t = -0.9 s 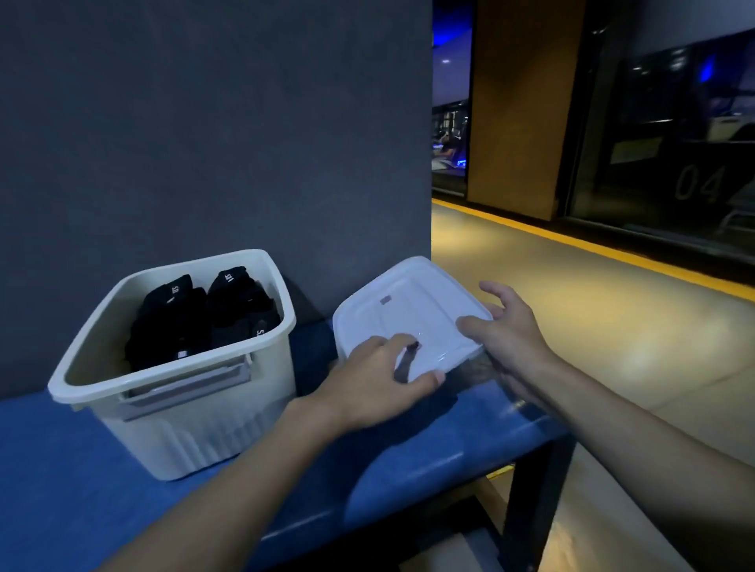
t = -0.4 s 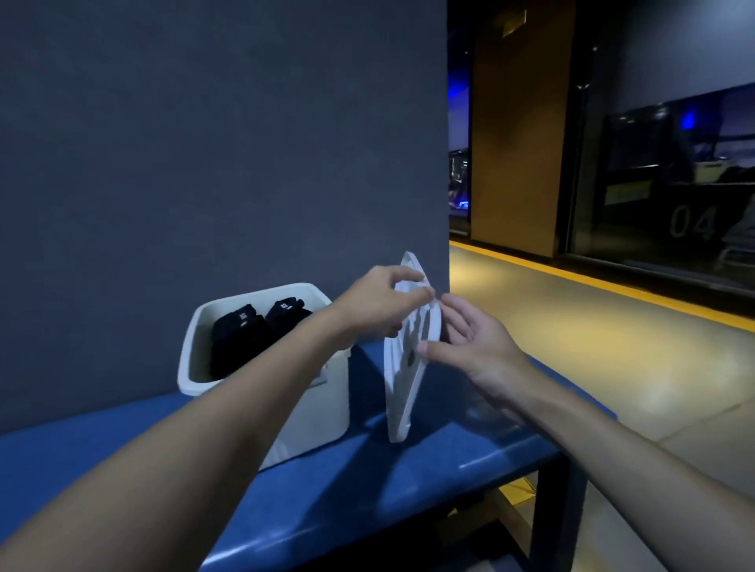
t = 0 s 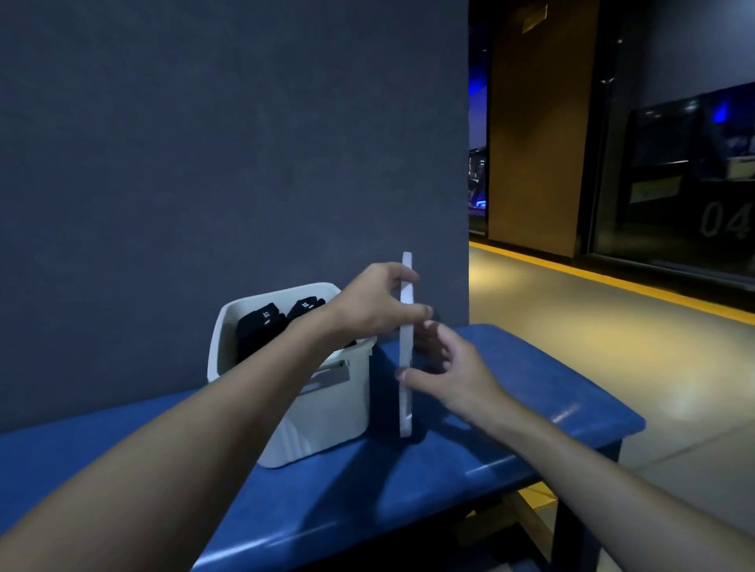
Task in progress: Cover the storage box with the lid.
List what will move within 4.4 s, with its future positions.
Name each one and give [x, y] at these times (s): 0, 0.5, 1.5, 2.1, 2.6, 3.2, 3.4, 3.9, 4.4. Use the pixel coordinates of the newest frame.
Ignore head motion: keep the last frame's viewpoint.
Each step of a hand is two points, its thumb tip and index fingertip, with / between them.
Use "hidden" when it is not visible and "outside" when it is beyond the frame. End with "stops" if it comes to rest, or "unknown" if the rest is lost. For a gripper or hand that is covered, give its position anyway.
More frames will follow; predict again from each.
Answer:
white plastic lid with grey handle: [406, 344] [323, 278] [277, 326] [298, 324] [302, 326] [306, 324] [306, 323] [305, 320] [297, 318]
white plastic storage box: [301, 380] [301, 380] [301, 380] [318, 390] [322, 393] [322, 390] [307, 382] [313, 380] [313, 373]
left hand: [429, 310]/[416, 277] [304, 255]/[279, 227] [246, 395]/[251, 341] [322, 406]/[314, 355] [321, 373]/[313, 353] [325, 373]/[316, 355] [383, 369]/[361, 357] [337, 351]/[310, 340] [219, 324]/[208, 324]
right hand: [396, 373]/[407, 321] [356, 342]/[349, 310] [340, 345]/[333, 339] [368, 373]/[367, 327] [367, 351]/[370, 333] [385, 333]/[394, 313] [394, 322]/[404, 306] [376, 316]/[385, 329] [297, 316]/[317, 312]

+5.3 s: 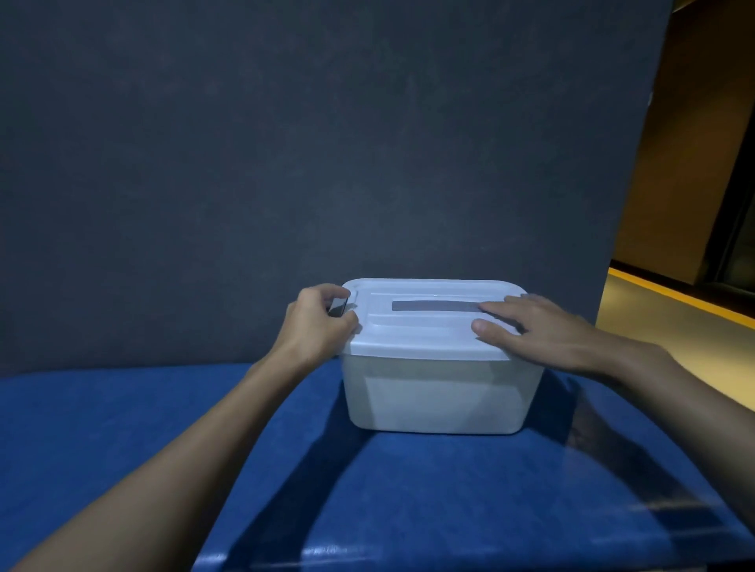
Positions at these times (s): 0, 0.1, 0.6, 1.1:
white plastic lid with grey handle: [435, 315] [429, 315] [297, 313] [281, 305]
white plastic storage box: [439, 379] [431, 379] [293, 375] [279, 363]
left hand: [348, 312]/[348, 292] [339, 312]/[346, 296] [213, 315]/[220, 305] [208, 302]/[211, 301]
right hand: [475, 319]/[475, 315] [471, 322]/[477, 330] [311, 342]/[340, 308] [294, 323]/[322, 299]

